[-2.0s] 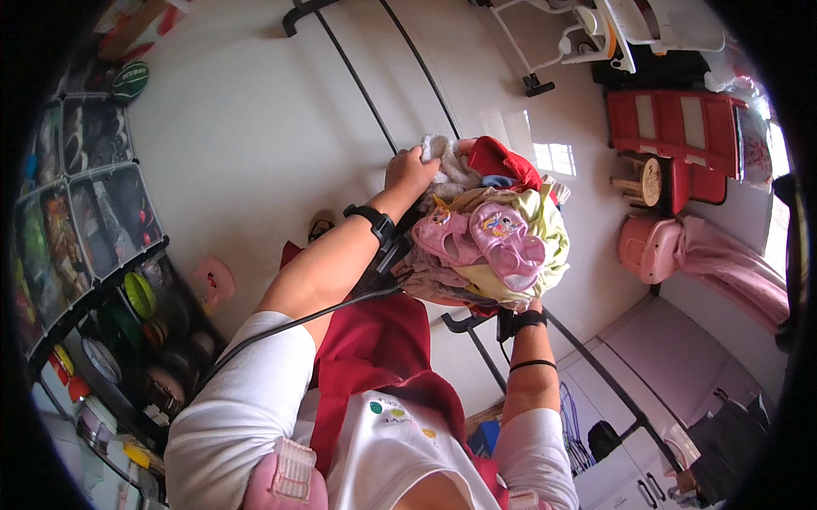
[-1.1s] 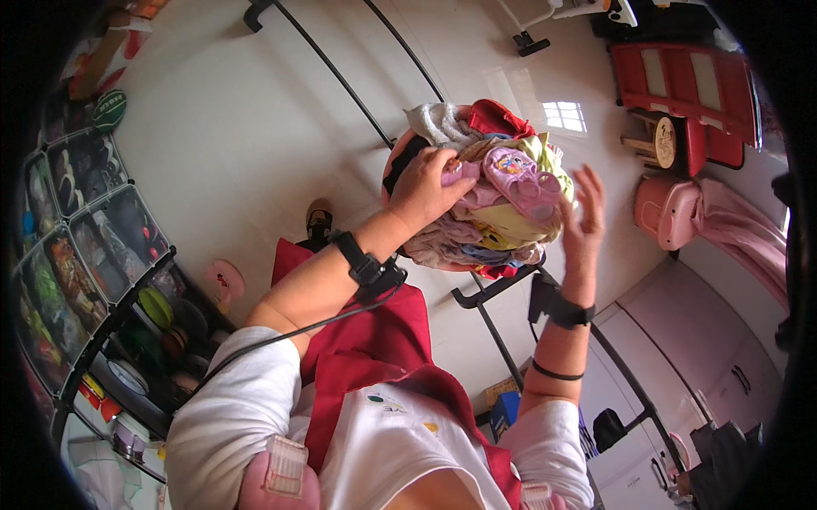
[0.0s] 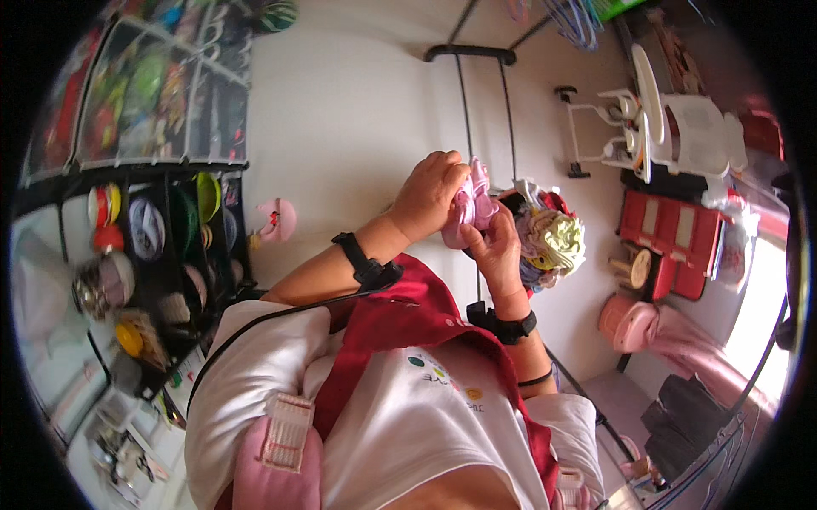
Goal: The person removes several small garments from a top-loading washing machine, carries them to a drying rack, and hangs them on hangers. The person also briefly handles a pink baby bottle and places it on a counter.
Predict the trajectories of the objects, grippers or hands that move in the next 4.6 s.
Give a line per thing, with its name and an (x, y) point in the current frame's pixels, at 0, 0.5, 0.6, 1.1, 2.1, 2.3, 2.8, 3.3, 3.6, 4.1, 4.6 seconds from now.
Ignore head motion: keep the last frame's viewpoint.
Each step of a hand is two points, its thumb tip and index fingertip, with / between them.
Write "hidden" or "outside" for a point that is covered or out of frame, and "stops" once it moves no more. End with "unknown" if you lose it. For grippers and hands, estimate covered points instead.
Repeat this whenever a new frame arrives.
pink baby shoe: (457, 217) (355, 383) (334, 412) (194, 453) (241, 491) (271, 509) outside outside outside (183, 504) (159, 489)
pink baby shoe: (479, 198) (409, 270) (391, 274) (199, 353) (217, 447) (235, 466) hidden hidden hidden (179, 478) (155, 476)
left hand: (458, 195)/(464, 176) (352, 336)/(350, 321) (332, 359)/(325, 345) (187, 443)/(182, 412) (245, 502)/(235, 495) outside outside outside outside (179, 500)/(178, 496) (155, 492)/(155, 489)
right hand: (463, 228)/(482, 228) (386, 329)/(395, 316) (371, 345)/(378, 328) (218, 439)/(209, 444) (224, 491)/(223, 490) (251, 503)/(248, 501) outside outside outside (174, 499)/(174, 495) (149, 492)/(150, 489)

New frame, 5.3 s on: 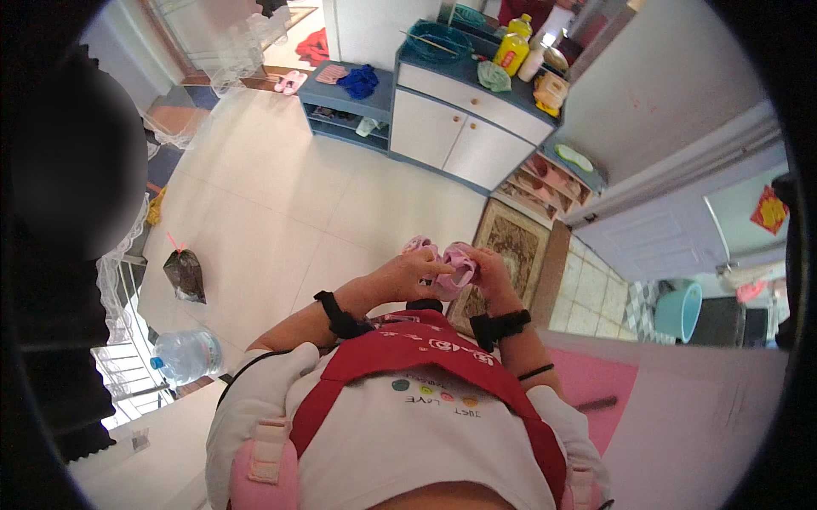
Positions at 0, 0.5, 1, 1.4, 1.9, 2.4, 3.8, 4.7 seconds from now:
pink baby shoe: (420, 251) (446, 166) (415, 107) (433, 103) (445, 72) (402, 29) (556, 67) (554, 72)
pink baby shoe: (454, 269) (450, 163) (437, 134) (443, 120) (445, 93) (410, 27) (563, 72) (561, 73)
translucent teal basin: (438, 43) (438, 43) (438, 43) (438, 43) (438, 43) (437, 38) (538, 109) (500, 59)
left hand: (439, 294)/(456, 275) (448, 172)/(443, 154) (424, 108)/(426, 101) (431, 101)/(432, 101) (440, 66)/(436, 68) (398, 25)/(395, 25) (557, 60)/(560, 62) (490, 27)/(494, 24)
right hand: (469, 253)/(461, 255) (456, 140)/(454, 147) (446, 109)/(439, 114) (447, 96)/(447, 102) (459, 74)/(454, 83) (453, 47)/(451, 55) (538, 140)/(536, 143) (512, 94)/(509, 97)

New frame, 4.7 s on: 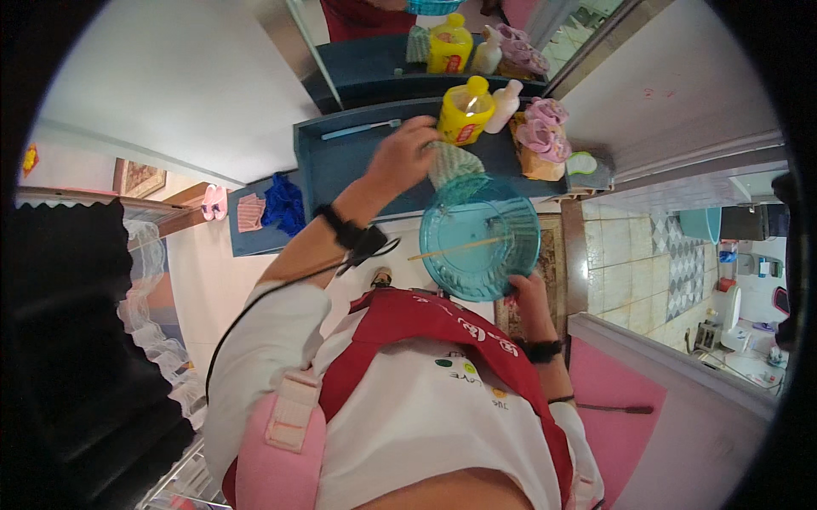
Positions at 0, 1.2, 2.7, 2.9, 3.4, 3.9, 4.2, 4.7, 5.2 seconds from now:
translucent teal basin: (479, 237) (396, 190) hidden hidden hidden hidden hidden hidden hidden
clear plastic scrap: hidden hidden (492, 501) (492, 501) (492, 501) (492, 501) (492, 501) (508, 492) (528, 480)
left hand: (432, 154)/(434, 140) (424, 260)/(430, 256) outside outside outside outside (496, 509)/(497, 509) (506, 509)/(505, 509) (533, 490)/(531, 489)
right hand: (512, 279)/(509, 282) (489, 319)/(480, 323) outside outside outside outside outside stops

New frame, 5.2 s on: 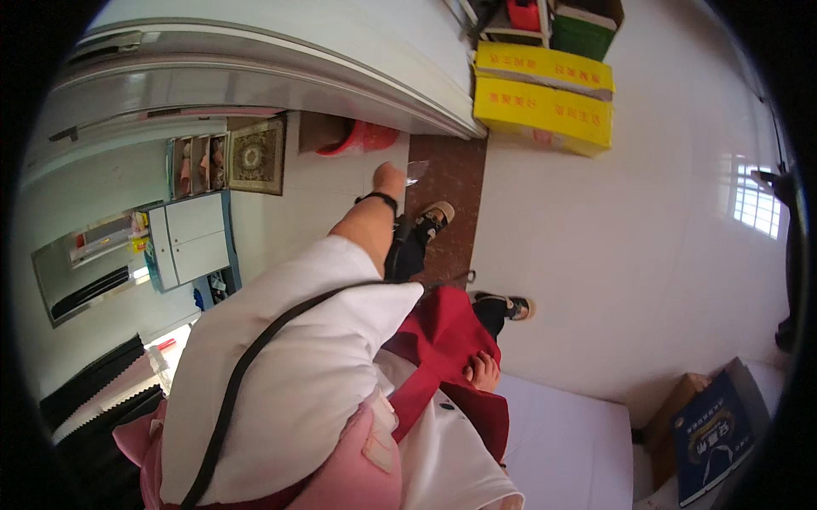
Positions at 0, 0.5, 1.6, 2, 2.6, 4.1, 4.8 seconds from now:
clear plastic scrap: (416, 171) (359, 133) hidden hidden hidden hidden hidden
left hand: (404, 172)/(401, 174) (353, 134)/(356, 135) (346, 124)/(355, 118) (379, 137)/(394, 141) (565, 37)/(571, 55) unknown
right hand: (471, 365)/(477, 354) (446, 341)/(452, 332) (447, 332)/(453, 322) (473, 334)/(480, 327) (654, 399)/(651, 392) unknown

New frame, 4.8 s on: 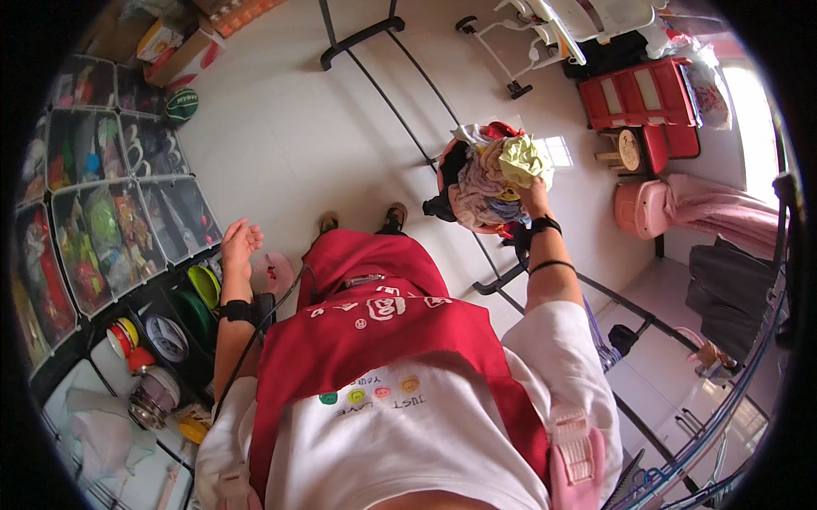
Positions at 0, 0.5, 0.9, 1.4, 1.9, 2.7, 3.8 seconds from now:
pale yellow-green garment: (523, 161) (578, 169) (533, 173) (518, 137) (465, 151) (504, 154) (393, 107)
left hand: (243, 224)/(247, 220) (330, 114)/(339, 114) (428, 155)/(444, 135) outside/(477, 1) (515, 109)/(545, 112) outside (440, 45)/(507, 56)
right hand: (520, 188)/(525, 176) (663, 202)/(662, 174) (722, 313)/(722, 232) (616, 310)/(621, 297) (469, 209)/(462, 181) (618, 287)/(612, 274) (430, 165)/(443, 144)

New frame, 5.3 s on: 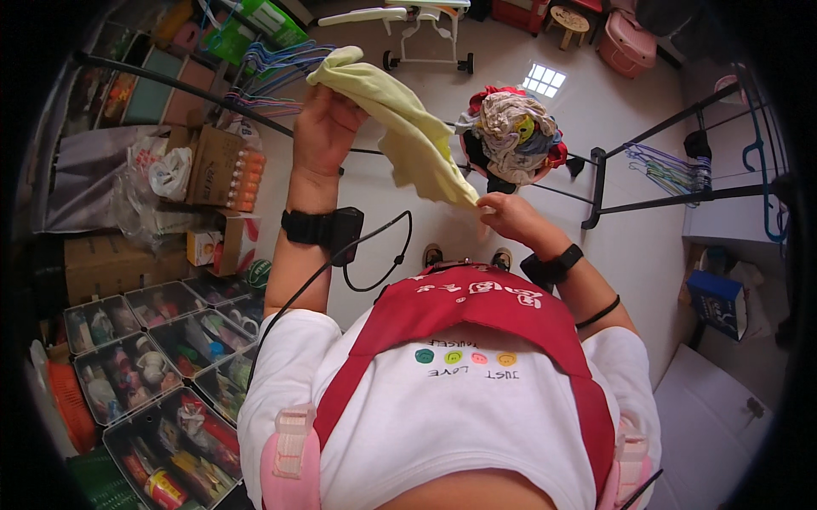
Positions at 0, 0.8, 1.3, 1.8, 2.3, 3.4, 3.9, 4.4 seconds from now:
pale yellow-green garment: (402, 127) (402, 118) (393, 126) (461, 146) (505, 187) (488, 163) (508, 105) (517, 206)
left hand: (320, 83)/(338, 63) (324, 99)/(349, 68) (318, 113)/(345, 77) (411, 115)/(400, 94) (502, 144)/(513, 125) (448, 120)/(456, 114) (465, 128)/(469, 121) (486, 167)/(489, 166)
right hand: (485, 218)/(481, 206) (444, 164)/(448, 136) (465, 149)/(455, 138) (482, 121)/(484, 115) (512, 144)/(507, 135) (540, 149)/(532, 140) (580, 145)/(574, 131) (559, 211)/(555, 215)

